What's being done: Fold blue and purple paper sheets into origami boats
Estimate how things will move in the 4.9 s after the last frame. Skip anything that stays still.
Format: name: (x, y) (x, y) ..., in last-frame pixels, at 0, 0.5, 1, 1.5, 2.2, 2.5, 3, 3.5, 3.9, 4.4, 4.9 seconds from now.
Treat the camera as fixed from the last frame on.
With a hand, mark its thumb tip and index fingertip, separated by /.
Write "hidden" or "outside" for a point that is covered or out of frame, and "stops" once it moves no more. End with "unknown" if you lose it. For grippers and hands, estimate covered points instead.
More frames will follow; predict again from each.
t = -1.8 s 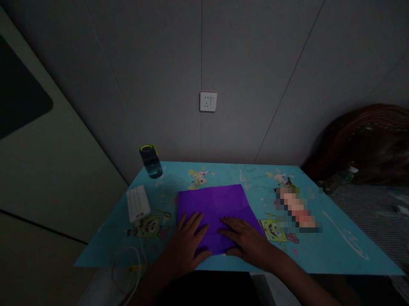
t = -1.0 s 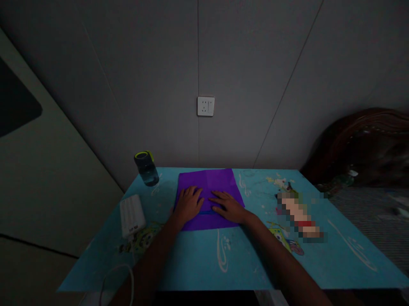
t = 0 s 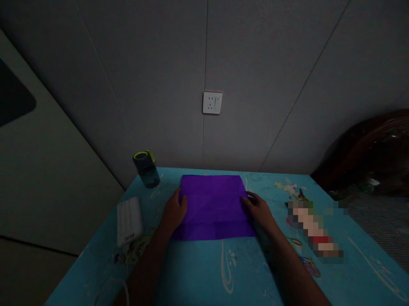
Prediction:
purple paper sheet: (213, 206) (214, 203) (217, 204) (225, 190) (219, 202) (216, 206) (212, 206) stops
blue paper sheet: (213, 219) (214, 217) (219, 221) (214, 164) (231, 171) hidden hidden hidden hidden hidden hidden
left hand: (185, 195)/(182, 188) (184, 193)/(181, 189) (191, 197)/(190, 187) (189, 201)/(182, 185) (187, 192)/(181, 186) (191, 193)/(184, 188) (194, 200)/(200, 190) (206, 207)/(206, 193) (201, 204)/(201, 194) (202, 216)/(195, 200) (211, 232)/(211, 207)
right hand: (243, 197)/(244, 192) (242, 198)/(246, 190) (245, 199)/(244, 192) (257, 198)/(261, 187) (250, 196)/(251, 191) (239, 195)/(246, 193) (236, 195)/(243, 183) (217, 211)/(220, 193) (217, 210)/(219, 193) (223, 202)/(226, 191) (223, 202)/(227, 190)

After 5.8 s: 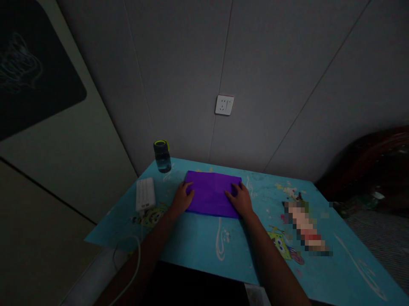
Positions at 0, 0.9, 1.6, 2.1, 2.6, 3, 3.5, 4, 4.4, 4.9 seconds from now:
purple paper sheet: (212, 194) (218, 189) (217, 188) (218, 189) (220, 189) (224, 178) (224, 182) (223, 168) (222, 167) (229, 175)
left hand: (192, 190)/(192, 183) (203, 187)/(209, 182) (210, 189)/(213, 184) (193, 182)/(190, 181) (194, 178)/(194, 178) (195, 171)/(192, 173) (206, 181)/(206, 182) (203, 182)/(204, 185) (198, 177)/(198, 174) (198, 181)/(206, 178)
right hand: (226, 191)/(233, 184) (228, 188)/(233, 181) (229, 187)/(229, 182) (241, 193)/(247, 190) (243, 189)/(248, 183) (248, 184)/(248, 180) (243, 185)/(245, 183) (238, 192)/(241, 193) (246, 184)/(252, 180) (245, 182)/(243, 183)

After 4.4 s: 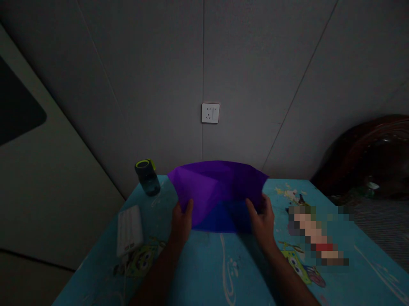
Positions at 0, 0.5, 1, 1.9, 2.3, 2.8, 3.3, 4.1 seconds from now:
purple paper sheet: (217, 184) (226, 193) (228, 220) (232, 229) (231, 226) (223, 215) (221, 215) (224, 225)
left hand: (191, 200)/(191, 194) (192, 206)/(201, 198) (205, 207)/(204, 200) (200, 203)/(202, 197) (207, 212)/(201, 194) (204, 206)/(202, 198) (206, 208)/(204, 196) (207, 213)/(208, 207)
right hand: (247, 200)/(252, 193) (245, 198)/(243, 197) (247, 208)/(242, 204) (253, 208)/(253, 208) (251, 206)/(248, 204) (243, 207)/(238, 201) (239, 209)/(235, 202) (241, 206)/(236, 209)

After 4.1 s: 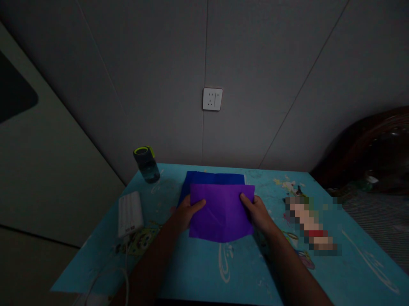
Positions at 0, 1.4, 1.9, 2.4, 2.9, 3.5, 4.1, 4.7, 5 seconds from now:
purple paper sheet: (222, 212) (214, 186) (210, 189) (214, 225) (209, 224) (205, 225) (207, 200) (229, 201) (225, 206)
left hand: (206, 200)/(206, 195) (212, 206)/(213, 195) (200, 189)/(198, 182) (213, 209)/(213, 197) (211, 200)/(212, 203) (209, 196)/(209, 205) (193, 187)/(194, 189) (215, 201)/(215, 205) (211, 197)/(211, 198)
right hand: (240, 194)/(234, 198) (224, 203)/(227, 199) (230, 197)/(241, 181) (235, 201)/(228, 203) (225, 209)/(220, 200) (231, 217)/(211, 207) (225, 205)/(234, 183) (229, 199)/(238, 184) (226, 201)/(231, 193)

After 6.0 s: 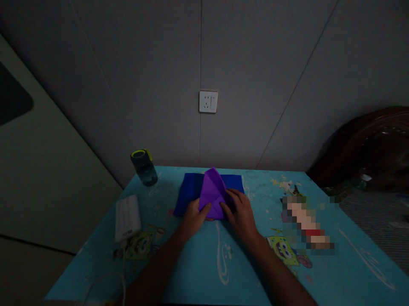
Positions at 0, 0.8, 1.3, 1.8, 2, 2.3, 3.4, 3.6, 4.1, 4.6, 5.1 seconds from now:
purple paper sheet: (213, 196) (217, 204) (215, 196) (208, 195) (203, 196) (204, 194) (208, 195) (200, 195) (204, 189) (205, 191) (208, 193)
left hand: (214, 203)/(213, 199) (219, 212)/(219, 207) (215, 207)/(216, 203) (203, 198)/(200, 195) (200, 196)/(197, 193) (201, 197)/(198, 193) (197, 195)/(204, 192) unknown
right hand: (223, 203)/(225, 189) (221, 203)/(225, 199) (220, 212)/(213, 198) (214, 219)/(206, 204) (218, 213)/(211, 199) (224, 199)/(232, 184) (223, 216)/(217, 217) (219, 218)/(212, 212) (226, 202)/(224, 192) (226, 202)/(227, 194) (233, 197)/(240, 196)

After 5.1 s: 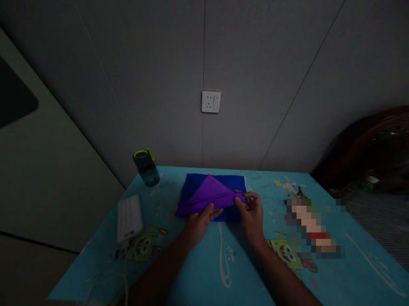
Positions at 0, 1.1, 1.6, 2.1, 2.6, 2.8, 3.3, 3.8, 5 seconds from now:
purple paper sheet: (210, 195) (205, 197) (204, 194) (207, 190) (209, 188) (212, 185) (218, 186) stops
left hand: (212, 203)/(214, 200) (211, 204)/(213, 204) (210, 201)/(212, 202) (201, 194)/(202, 196) (186, 188)/(172, 180) (186, 188)/(181, 186) (193, 190)/(193, 188) (193, 190)/(195, 190) (199, 198)/(201, 191)
right hand: (236, 199)/(243, 198) (231, 202)/(229, 207) (231, 200)/(234, 195) (232, 198)/(229, 210) (235, 198)/(231, 209) (239, 196)/(235, 207) (245, 193)/(241, 205) (245, 192)/(241, 204) (242, 195)/(243, 187)

